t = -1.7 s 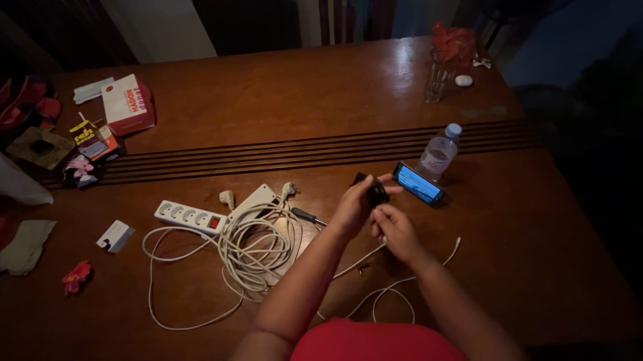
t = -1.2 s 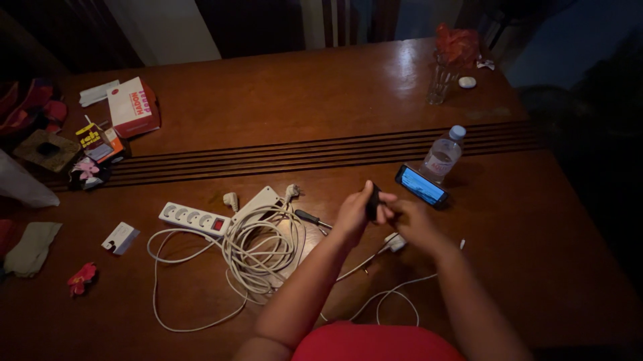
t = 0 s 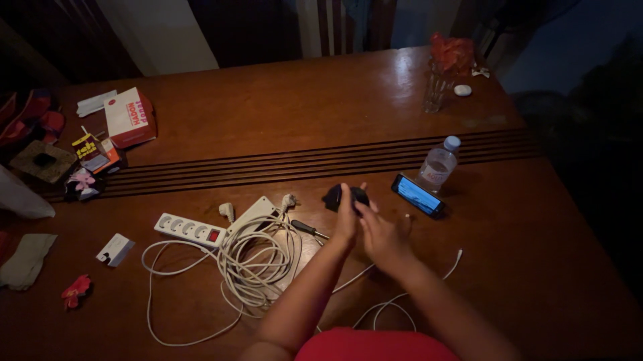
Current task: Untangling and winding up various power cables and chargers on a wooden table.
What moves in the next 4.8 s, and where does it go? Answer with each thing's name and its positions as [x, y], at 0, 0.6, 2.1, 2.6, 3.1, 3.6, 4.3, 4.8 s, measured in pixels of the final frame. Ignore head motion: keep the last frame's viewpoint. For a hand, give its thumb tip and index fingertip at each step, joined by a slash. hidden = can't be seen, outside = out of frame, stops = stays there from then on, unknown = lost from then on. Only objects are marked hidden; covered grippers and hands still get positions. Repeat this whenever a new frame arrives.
black power adapter with cable: [342, 198] [346, 196] [345, 203] [351, 203] [361, 199] [373, 204] [392, 208] [393, 212]
left hand: [342, 186]/[366, 182] [338, 181]/[363, 177] [377, 201]/[376, 205] [353, 190]/[367, 187] [359, 195]/[367, 213] [381, 221]/[380, 232] [389, 230]/[385, 239] [378, 214]/[376, 230]
right hand: [364, 221]/[357, 204] [371, 217]/[375, 209] [376, 225]/[373, 220] [370, 231]/[366, 222] [372, 228]/[368, 211] [391, 210]/[376, 222] [389, 218]/[375, 210] [376, 225]/[375, 221]

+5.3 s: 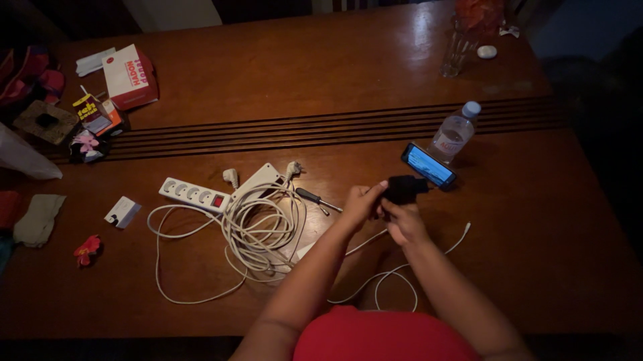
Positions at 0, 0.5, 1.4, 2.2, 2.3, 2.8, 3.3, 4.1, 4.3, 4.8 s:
black power adapter with cable: [403, 190] [403, 189] [381, 197] [378, 187] [379, 186] [368, 192] [368, 188] [357, 199] stops
white charger with thin cable: [385, 231] [385, 231] [385, 231] [385, 231] [385, 231] [385, 231] [385, 231] [401, 200] [403, 193] [427, 162]
left hand: [383, 183]/[381, 205] [393, 184]/[385, 181] [357, 171]/[366, 176] [363, 179]/[363, 183] [362, 177]/[368, 182] [364, 186]/[363, 175] [362, 187]/[364, 175] [391, 226]/[389, 217] [395, 210]/[391, 209] [409, 186]/[414, 185]
right hand: [384, 200]/[386, 193] [389, 198]/[392, 185] [370, 218]/[372, 196] [372, 204]/[375, 186] [374, 204]/[380, 181] [384, 199]/[369, 185] [390, 191]/[380, 179] [399, 227]/[397, 207] [402, 216]/[408, 203] [408, 181]/[404, 174]

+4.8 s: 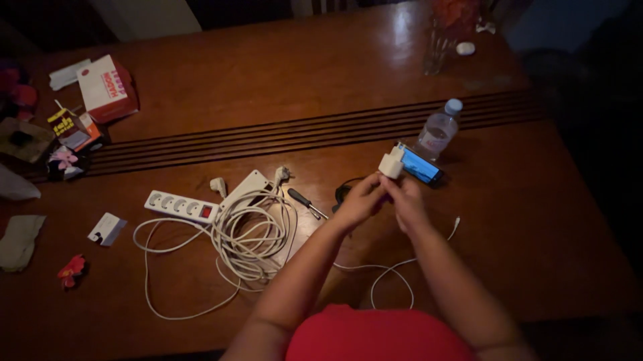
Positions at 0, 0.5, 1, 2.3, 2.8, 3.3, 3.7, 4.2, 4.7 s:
white charger with thin cable: [392, 164] [413, 180] [414, 220] [346, 216] [255, 223] [198, 230] [184, 244] [205, 243] [231, 267]
left hand: [387, 184]/[392, 183] [395, 199]/[402, 202] [394, 188]/[403, 201] [374, 170]/[389, 180] [356, 170]/[383, 175] [348, 172]/[368, 188] [346, 173]/[338, 194] [363, 210]/[356, 224] [373, 213]/[360, 238]
right hand: [386, 179]/[382, 172] [408, 166]/[398, 159] [404, 181]/[393, 178] [391, 196]/[380, 196] [362, 209]/[358, 217] [361, 215]/[354, 225] [359, 233]/[356, 237] [370, 223]/[366, 223] [377, 212]/[378, 209]

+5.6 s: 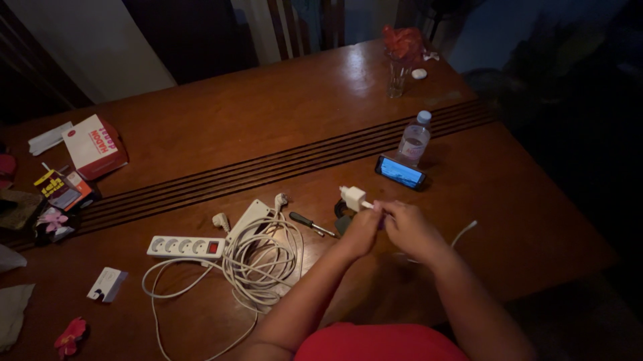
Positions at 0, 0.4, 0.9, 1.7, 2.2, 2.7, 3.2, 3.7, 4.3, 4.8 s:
white charger with thin cable: [353, 198] [365, 206] [358, 208] [350, 198] [349, 193] [347, 194] [345, 198] [344, 198] [342, 201] [352, 195]
left hand: [376, 205]/[392, 213] [385, 208]/[405, 220] [375, 206]/[399, 211] [365, 194]/[387, 186] [363, 186]/[386, 183] [367, 190]/[388, 195] [364, 193]/[385, 196] [365, 191]/[386, 194] [363, 192]/[384, 195] [371, 190]/[395, 190]
right hand: [387, 215]/[378, 201] [392, 206]/[385, 195] [388, 214]/[383, 206] [384, 212]/[380, 204] [378, 219]/[375, 219] [374, 224]/[376, 224] [372, 231]/[374, 232] [375, 234]/[375, 230] [375, 234]/[375, 234] [374, 241]/[369, 235]

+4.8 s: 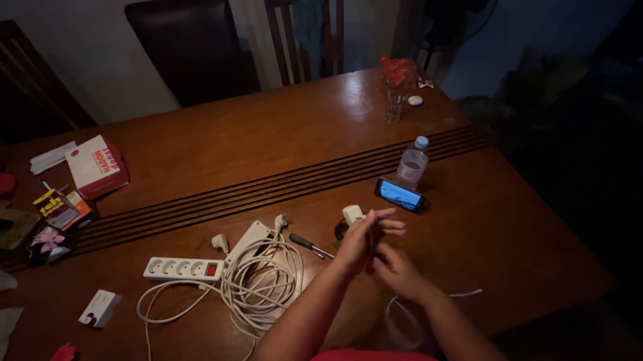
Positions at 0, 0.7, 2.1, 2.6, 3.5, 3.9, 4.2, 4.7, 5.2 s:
white charger with thin cable: [353, 215] [350, 213] [348, 215] [348, 213] [348, 216] [348, 215] [347, 215] [347, 215] [365, 221]
left hand: [371, 210]/[394, 210] [360, 210]/[390, 227] [365, 216]/[388, 215] [365, 213]/[388, 213] [365, 214]/[388, 214] [363, 211]/[390, 213] [358, 210]/[390, 209] [357, 209]/[394, 218] [370, 223]/[387, 259]
right hand: [375, 261]/[370, 255] [372, 260]/[370, 250] [370, 256]/[372, 263] [371, 254]/[372, 259] [371, 255]/[373, 260] [371, 254]/[369, 259] [371, 260]/[366, 267] [385, 270]/[377, 249] [392, 254]/[388, 244]

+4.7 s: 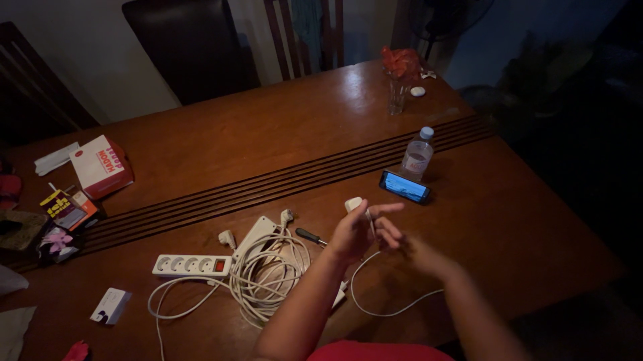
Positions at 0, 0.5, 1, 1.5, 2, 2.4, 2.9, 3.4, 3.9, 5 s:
white charger with thin cable: [354, 205] [371, 210] [372, 206] [374, 208] [355, 208] [346, 208] [342, 210] [349, 209] [348, 209] [351, 201]
left hand: [363, 199]/[401, 207] [377, 212]/[395, 248] [385, 215]/[405, 226] [391, 216]/[400, 235] [375, 206]/[391, 199] [378, 204]/[383, 190] [378, 210]/[384, 193] [383, 209]/[389, 195] [383, 209]/[387, 192] [376, 198]/[395, 194]
right hand: [391, 260]/[383, 239] [399, 243]/[394, 233] [400, 223]/[400, 215] [404, 224]/[403, 221] [394, 229]/[384, 207] [391, 233]/[388, 214] [386, 234]/[381, 227] [387, 235]/[384, 235] [383, 245]/[374, 234] [382, 255]/[373, 246]

